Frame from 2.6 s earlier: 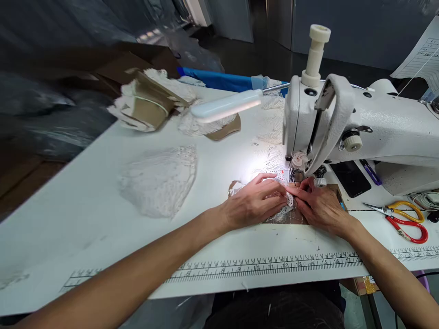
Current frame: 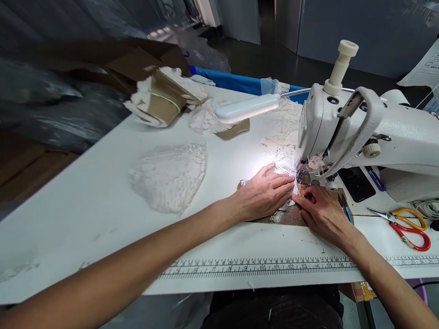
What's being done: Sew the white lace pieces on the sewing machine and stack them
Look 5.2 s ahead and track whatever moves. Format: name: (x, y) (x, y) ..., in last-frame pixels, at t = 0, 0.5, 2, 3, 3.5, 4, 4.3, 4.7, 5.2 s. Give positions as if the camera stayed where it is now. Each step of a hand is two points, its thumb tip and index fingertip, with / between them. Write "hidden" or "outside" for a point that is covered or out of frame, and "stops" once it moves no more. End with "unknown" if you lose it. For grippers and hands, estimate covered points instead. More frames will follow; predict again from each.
white lace piece: (280, 185) (281, 182) (280, 180) (279, 173) (280, 175) (280, 173) stops
right hand: (304, 207)/(291, 198) (304, 205)/(291, 197) (303, 201)/(290, 194) (314, 191)/(312, 194) (309, 192)/(298, 186) (307, 196)/(294, 186) (312, 193)/(299, 188) (313, 189)/(301, 184) (306, 200)/(293, 191)

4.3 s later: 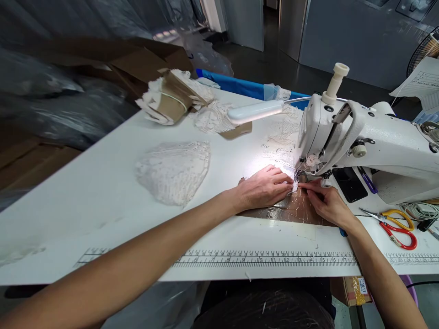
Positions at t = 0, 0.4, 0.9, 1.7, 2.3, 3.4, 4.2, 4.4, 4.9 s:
white lace piece: (280, 174) (279, 171) (280, 171) (278, 168) (279, 167) (274, 169) (267, 181) (266, 183) (264, 191)
left hand: (291, 189)/(289, 191) (291, 189)/(288, 191) (291, 188)/(288, 190) (288, 188)/(285, 192) (287, 186)/(287, 187) (287, 183)/(289, 177) unknown
right hand: (308, 192)/(296, 187) (310, 189)/(298, 183) (302, 199)/(290, 190) (302, 199)/(290, 189) (301, 199)/(292, 185) (312, 182)/(315, 188) (318, 182)/(313, 186) stops

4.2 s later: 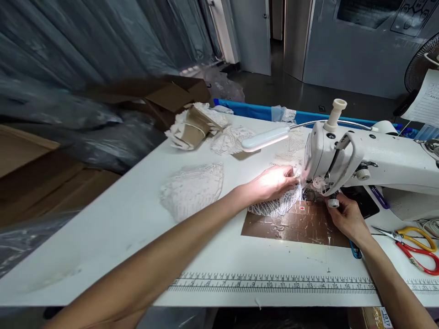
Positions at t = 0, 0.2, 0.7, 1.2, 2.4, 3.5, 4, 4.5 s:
white lace piece: (276, 198) (275, 201) (274, 209) (276, 216) hidden (277, 218) stops
blue thread snips: (355, 249) (355, 249) (355, 249) (355, 249) (354, 241) (309, 201) (309, 199) (309, 197)
right hand: (326, 199)/(321, 202) (326, 200)/(320, 203) (327, 202)/(318, 201) (327, 203)/(322, 209) (351, 213)/(342, 207) (306, 199)/(306, 208) (304, 199)/(306, 210) (310, 194)/(307, 205)

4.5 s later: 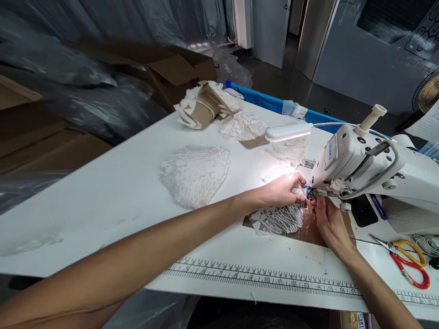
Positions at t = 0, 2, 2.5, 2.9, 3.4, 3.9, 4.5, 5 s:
white lace piece: (280, 216) (298, 156) stops
white lace piece: (195, 175) (204, 176) (247, 228) (251, 226) (281, 267) (281, 223) (284, 227) (287, 225)
blue thread snips: (314, 197) (346, 215) stops
left hand: (306, 199)/(305, 187) (207, 184)/(204, 193) (250, 201)/(244, 206) (259, 203)/(253, 207) (293, 239)/(290, 235) (289, 195)/(293, 196) (310, 208)/(304, 212) (309, 209)/(298, 214)

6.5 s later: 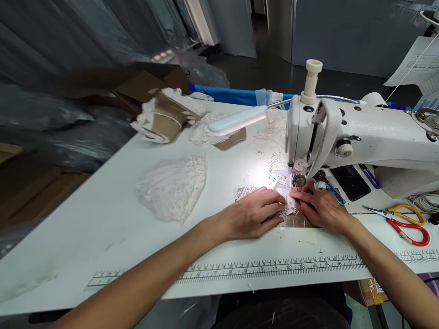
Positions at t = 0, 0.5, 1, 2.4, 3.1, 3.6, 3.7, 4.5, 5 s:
white lace piece: (268, 201) (268, 200) (268, 200) (268, 199) (272, 197) (273, 195) (274, 195) (274, 192) (275, 187)
left hand: (285, 213)/(286, 213) (289, 210)/(285, 213) (284, 206)/(286, 210) (287, 205)/(285, 211) (283, 204)/(286, 197) (283, 205)/(288, 197) (285, 206)/(288, 196) (284, 201)/(290, 194) (285, 192)/(289, 189)
right hand: (301, 202)/(289, 196) (300, 203)/(290, 197) (306, 196)/(296, 193) (302, 215)/(287, 216) (301, 213)/(286, 213) (301, 213)/(285, 213) (301, 214)/(285, 214) (298, 213)/(286, 209) (299, 210)/(286, 202)

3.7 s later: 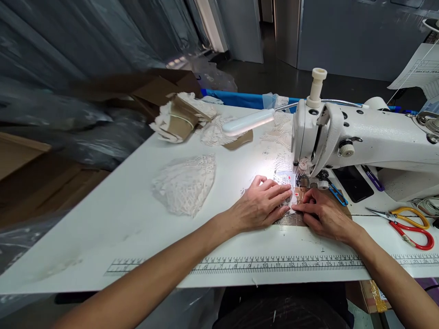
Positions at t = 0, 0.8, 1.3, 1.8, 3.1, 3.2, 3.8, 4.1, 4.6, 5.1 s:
white lace piece: (278, 194) (278, 191) (279, 187) (279, 186) (278, 184) (279, 184) (279, 183) (279, 181) (278, 180) (276, 176)
left hand: (288, 204)/(292, 196) (288, 200)/(293, 194) (288, 191)/(292, 189) (289, 192)/(291, 188) (289, 193)/(291, 189) (288, 193)/(291, 189) (290, 194)/(290, 196) (290, 191)/(292, 191) (291, 188)/(292, 185) (288, 190)/(290, 195)
right hand: (303, 213)/(289, 212) (301, 212)/(289, 208) (301, 209)/(289, 202) (303, 208)/(290, 200) (302, 204)/(289, 201) (302, 204)/(289, 200) (302, 206)/(290, 200) (302, 203)/(289, 196) (304, 197)/(295, 187) (310, 193)/(305, 191)

